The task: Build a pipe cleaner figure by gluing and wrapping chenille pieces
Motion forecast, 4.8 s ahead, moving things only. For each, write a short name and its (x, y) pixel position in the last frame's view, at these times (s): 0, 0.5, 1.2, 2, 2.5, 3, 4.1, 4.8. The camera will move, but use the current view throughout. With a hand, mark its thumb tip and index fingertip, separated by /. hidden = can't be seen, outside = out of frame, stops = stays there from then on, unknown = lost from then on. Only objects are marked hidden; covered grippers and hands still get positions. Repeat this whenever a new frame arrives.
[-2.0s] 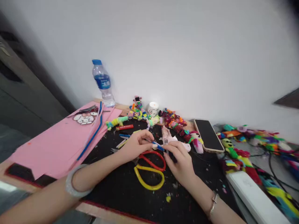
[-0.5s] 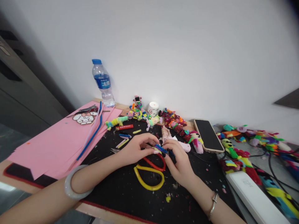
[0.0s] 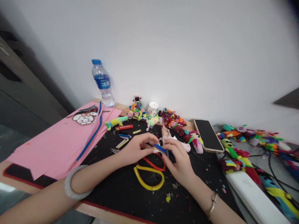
left hand: (157, 151)/(158, 143) (158, 152)/(159, 146) (156, 150)/(157, 151) (155, 150)/(158, 150) (156, 150)/(157, 152) (156, 150)/(157, 154) (155, 148)/(158, 144) (155, 149)/(158, 145)

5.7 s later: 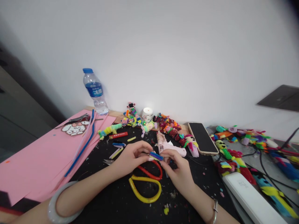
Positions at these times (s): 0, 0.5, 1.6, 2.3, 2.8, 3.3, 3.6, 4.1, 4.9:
small blue, yellow and black pipe cleaner bundle: (156, 156) (151, 147) (148, 146) (148, 147) (147, 146) (146, 145) stops
pink hot glue gun: (166, 146) (165, 146) (170, 151) (169, 151) (168, 152) (167, 153) stops
left hand: (152, 159)/(152, 151) (150, 150)/(149, 144) (148, 144)/(145, 139) (149, 145)/(147, 141) (147, 143)/(146, 139) (146, 142)/(145, 138) (146, 141)/(144, 137) (145, 140)/(143, 136) (145, 140)/(145, 138)
right hand: (163, 160)/(161, 154) (172, 152)/(171, 143) (165, 153)/(167, 154) (165, 153)/(167, 156) (163, 154)/(166, 156) (162, 155)/(166, 156) stops

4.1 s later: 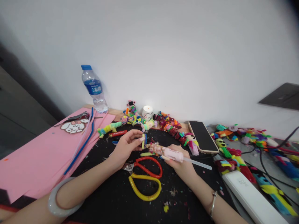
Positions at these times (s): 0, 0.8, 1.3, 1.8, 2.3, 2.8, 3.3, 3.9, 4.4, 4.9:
small blue, yellow and black pipe cleaner bundle: (144, 141) (144, 143) (145, 145) (145, 146) (146, 147) (143, 142) (140, 138) (141, 138) (144, 141) (147, 141)
pink hot glue gun: (166, 152) (166, 152) (167, 151) (168, 150) (169, 148) (170, 145) (169, 140) (164, 143) (167, 142) (167, 142)
left hand: (144, 139)/(143, 135) (145, 138)/(145, 136) (146, 140)/(146, 138) (147, 140)/(146, 139) (148, 141)/(147, 140) (144, 137)/(144, 136) (140, 132)/(139, 131) (141, 133)/(140, 132) (144, 136)/(143, 135) (147, 137)/(145, 136)
right hand: (162, 155)/(165, 156) (162, 155)/(166, 157) (163, 155)/(168, 159) (164, 154)/(170, 158) (165, 153)/(169, 155) (167, 149)/(167, 146) (172, 147)/(170, 138) (170, 149)/(165, 142) (156, 155)/(150, 153) (155, 153)/(153, 154)

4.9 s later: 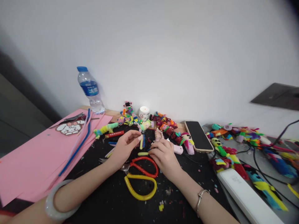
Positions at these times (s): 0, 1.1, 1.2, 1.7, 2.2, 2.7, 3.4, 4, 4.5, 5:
small blue, yellow and black pipe cleaner bundle: (143, 141) (148, 149) (149, 151) (150, 155) (150, 155) (152, 154) (150, 156) (150, 156) (152, 155) (152, 154)
short pale yellow pipe cleaner piece: (143, 154) (153, 146) (152, 147) (150, 150) (149, 151) (151, 152) hidden hidden hidden hidden
left hand: (142, 137)/(141, 136) (144, 148)/(143, 144) (146, 150)/(143, 146) (147, 154)/(144, 150) (147, 153)/(144, 148) (146, 153)/(145, 150) (145, 157)/(147, 154) (146, 156)/(148, 155) (145, 153)/(147, 153) (147, 156)/(148, 152)
right hand: (151, 153)/(148, 154) (163, 151)/(157, 149) (163, 153)/(157, 150) (162, 157)/(155, 154) (160, 156)/(154, 155) (158, 158)/(155, 152) (158, 158)/(154, 157) (158, 159)/(156, 163) (160, 157)/(157, 150) (159, 156)/(155, 153)

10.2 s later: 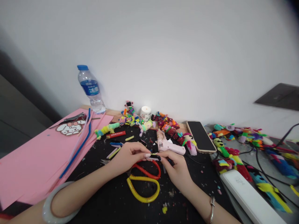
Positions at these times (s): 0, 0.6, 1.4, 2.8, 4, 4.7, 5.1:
small blue, yellow and black pipe cleaner bundle: (154, 156) (155, 156) (156, 152) (139, 146) (146, 141) stops
left hand: (150, 155)/(151, 157) (150, 155)/(150, 152) (149, 149)/(152, 150) (141, 137)/(142, 136) (146, 147)/(146, 135) (145, 144)/(144, 134) (144, 143)/(143, 134)
right hand: (161, 157)/(156, 157) (160, 159)/(156, 151) (162, 155)/(157, 153) (167, 149)/(165, 143) (166, 152)/(165, 152) (166, 153)/(166, 153) (165, 153)/(166, 154)

